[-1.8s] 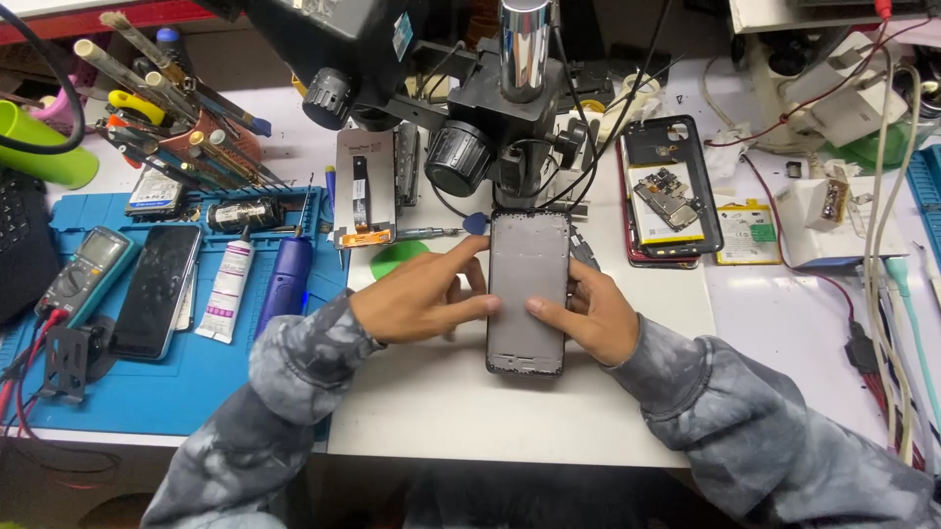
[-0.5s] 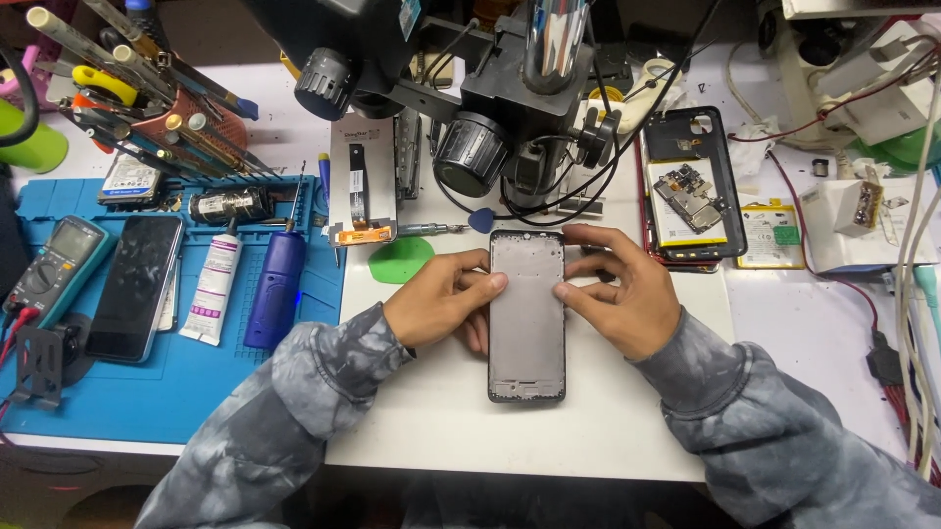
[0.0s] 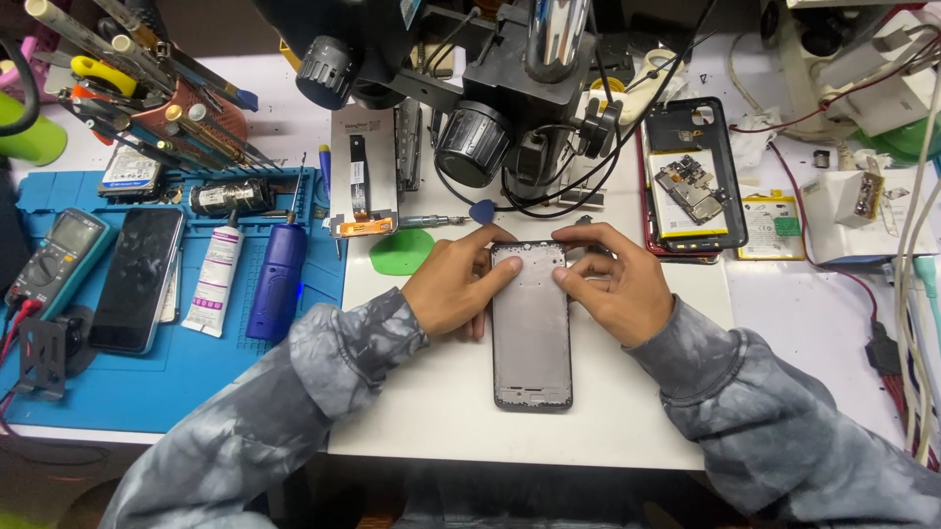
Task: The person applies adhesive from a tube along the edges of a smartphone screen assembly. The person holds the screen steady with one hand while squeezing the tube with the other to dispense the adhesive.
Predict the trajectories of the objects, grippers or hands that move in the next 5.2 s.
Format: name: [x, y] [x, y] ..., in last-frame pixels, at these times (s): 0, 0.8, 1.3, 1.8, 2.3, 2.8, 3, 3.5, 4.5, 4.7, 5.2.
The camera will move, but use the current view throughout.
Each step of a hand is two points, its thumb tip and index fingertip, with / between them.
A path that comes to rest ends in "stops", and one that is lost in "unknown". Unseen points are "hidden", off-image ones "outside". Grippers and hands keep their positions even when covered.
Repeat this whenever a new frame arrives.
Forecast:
gray smartphone screen frame: [531, 326] [524, 349] stops
left hand: [515, 267]/[519, 251] [517, 272]/[520, 254] [514, 267]/[513, 261] [511, 265]/[509, 260] [513, 260]/[510, 258] [509, 264]/[513, 258] [511, 264]/[515, 257] [510, 266]/[510, 260] [495, 245]/[496, 237] [502, 250]/[481, 261] [456, 229]/[437, 250]
right hand: [556, 274]/[558, 233] [532, 270]/[527, 261] [534, 270]/[525, 260] [540, 265]/[525, 259] [546, 263]/[533, 257] [545, 263]/[530, 257] [545, 263]/[529, 258] [541, 262]/[528, 256] [549, 256]/[540, 252] [547, 258]/[535, 255] [543, 267]/[529, 264]

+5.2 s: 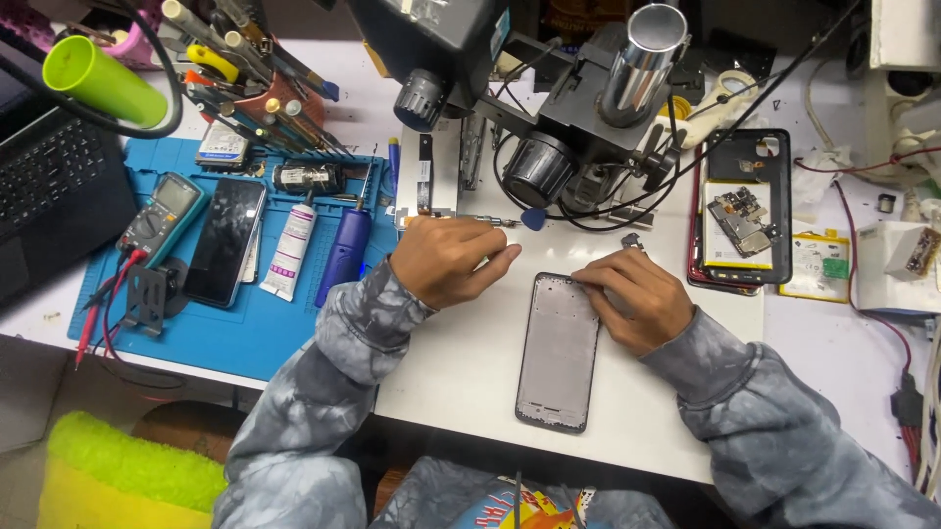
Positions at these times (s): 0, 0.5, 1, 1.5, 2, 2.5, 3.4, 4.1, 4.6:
white and purple adhesive tube: [290, 250] [290, 250] [290, 250] [291, 256] [329, 317] [518, 303] [603, 327] [612, 311] [606, 309]
small black tube cap: [309, 197] [309, 197] [309, 197] [303, 206] [375, 254] [591, 281] [544, 280] [552, 290] [550, 287]
left hand: [513, 243]/[493, 259] [442, 272]/[437, 272] [281, 252]/[287, 259] [300, 259]/[281, 249] [331, 320]/[330, 294] [513, 305]/[523, 279] [560, 281]/[569, 278] [557, 290]/[542, 303] [554, 282]/[538, 300]
right hand: [587, 282]/[574, 278] [563, 305]/[559, 270] [556, 312]/[550, 267] [399, 370]/[376, 346] [401, 329]/[392, 292] [569, 297]/[566, 270] [606, 306]/[553, 294] [586, 317]/[568, 270] [584, 316]/[571, 271]

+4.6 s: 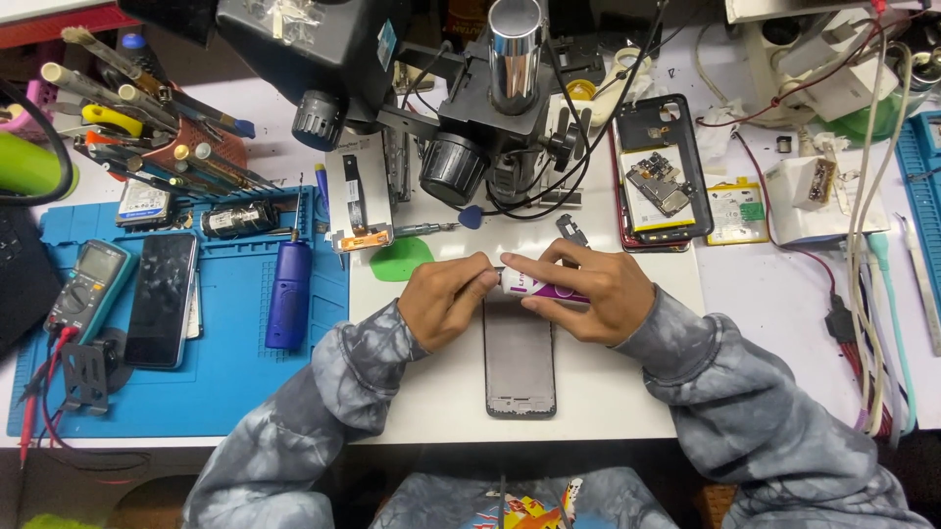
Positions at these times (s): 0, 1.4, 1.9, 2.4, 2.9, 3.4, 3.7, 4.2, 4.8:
white and purple adhesive tube: [547, 288] [543, 275] [543, 279] [544, 274] [543, 269] [541, 268] [542, 264] [545, 253] [547, 243]
left hand: [495, 272]/[485, 293] [494, 273]/[491, 275] [491, 269]/[472, 298] [495, 276]/[492, 272] [489, 272]/[478, 283] [492, 273]/[486, 284] [486, 268]/[476, 295] [495, 267]/[492, 266] [476, 250]/[466, 287]
right hand: [529, 299]/[508, 258] [520, 288]/[513, 247] [519, 290]/[511, 253] [521, 288]/[514, 248] [521, 286]/[512, 248] [520, 283]/[514, 245] [523, 280]/[522, 244] [526, 266]/[528, 236] [540, 254]/[537, 233]

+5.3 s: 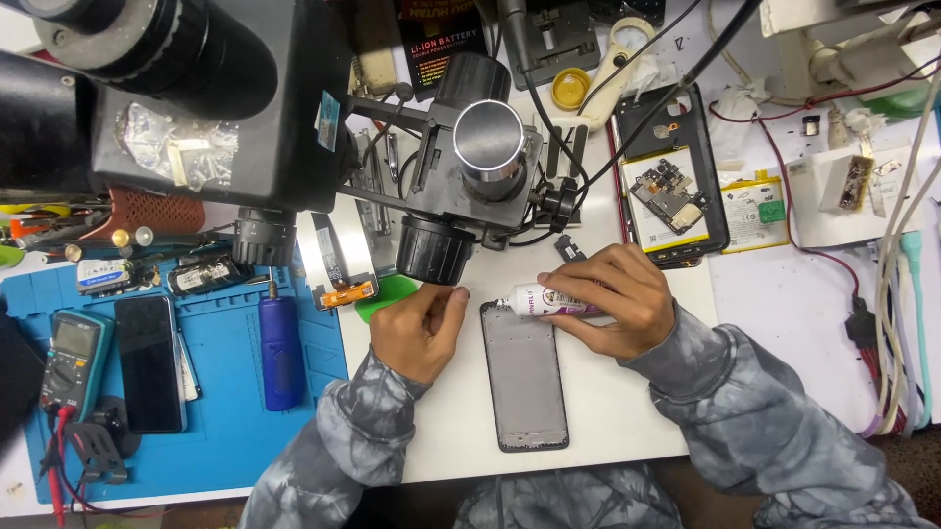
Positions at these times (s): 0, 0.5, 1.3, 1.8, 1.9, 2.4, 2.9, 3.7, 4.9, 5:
white and purple adhesive tube: [559, 301] [553, 313] [554, 313] [553, 310] [551, 311] [549, 311] [548, 318] [552, 328] [565, 312] [566, 313]
left hand: [460, 291]/[451, 307] [501, 326]/[502, 305] [502, 323]/[505, 305] [502, 320]/[504, 302] [501, 317]/[505, 302] [501, 318]/[504, 300] [493, 322]/[500, 307] [474, 317]/[494, 310] [469, 322]/[486, 315] [472, 323]/[488, 319]
right hand: [543, 307]/[543, 284] [534, 321]/[536, 294] [541, 323]/[542, 297] [541, 321]/[541, 294] [541, 321]/[538, 294] [536, 321]/[538, 296] [533, 330]/[535, 302] [538, 338]/[536, 309] [543, 323]/[548, 292] [545, 324]/[548, 291]

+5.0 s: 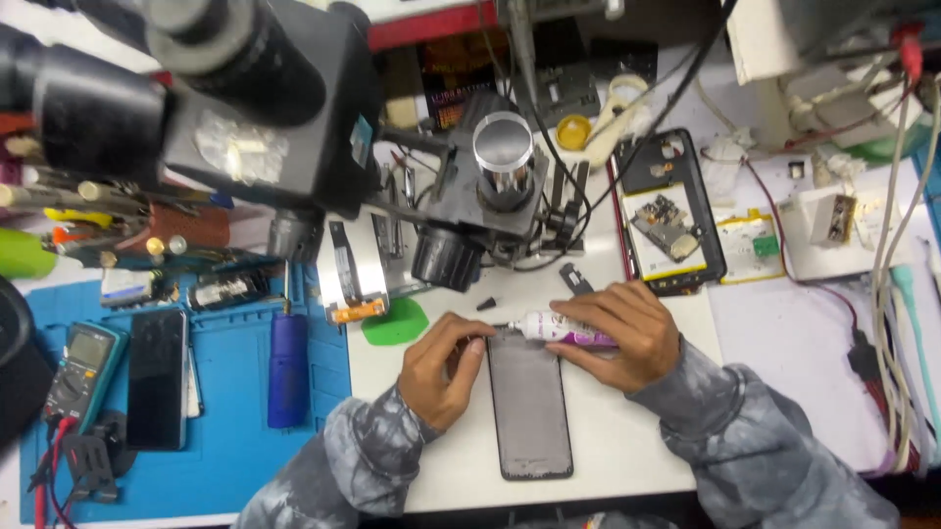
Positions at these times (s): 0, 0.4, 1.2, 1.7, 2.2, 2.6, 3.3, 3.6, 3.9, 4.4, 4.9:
gray smartphone screen frame: [529, 401] [527, 415] [528, 413] [528, 413] [527, 415] [529, 419] [525, 422] [524, 409] [520, 401] [541, 409] [539, 410]
white and purple adhesive tube: [569, 331] [566, 352] [556, 387] [516, 343] [486, 326] [493, 343] [417, 378] [416, 370] [409, 373] [420, 347] [432, 330]
left hand: [477, 336]/[493, 333] [475, 347]/[489, 341] [505, 373]/[520, 360] [491, 361]/[482, 324] [469, 356]/[470, 328] [494, 380]/[502, 351] [442, 419]/[462, 378] [439, 412]/[463, 371] [434, 410]/[455, 370] [443, 359]/[472, 341] [457, 333]/[482, 329]
right hand: [548, 342]/[551, 309] [544, 363]/[548, 331] [536, 410]/[530, 358] [596, 324]/[561, 322] [556, 339]/[547, 322] [549, 344]/[543, 322] [568, 358]/[559, 320] [559, 363]/[548, 312] [560, 369]/[551, 314] [547, 388]/[531, 321] [536, 369]/[517, 328]

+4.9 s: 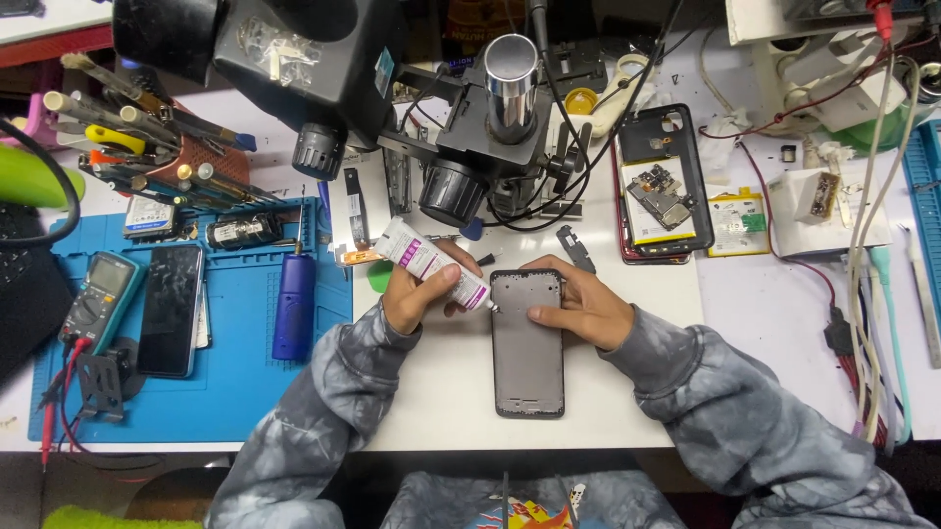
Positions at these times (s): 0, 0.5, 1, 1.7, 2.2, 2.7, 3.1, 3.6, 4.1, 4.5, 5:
left hand: [457, 268]/[480, 271] [453, 267]/[464, 260] stops

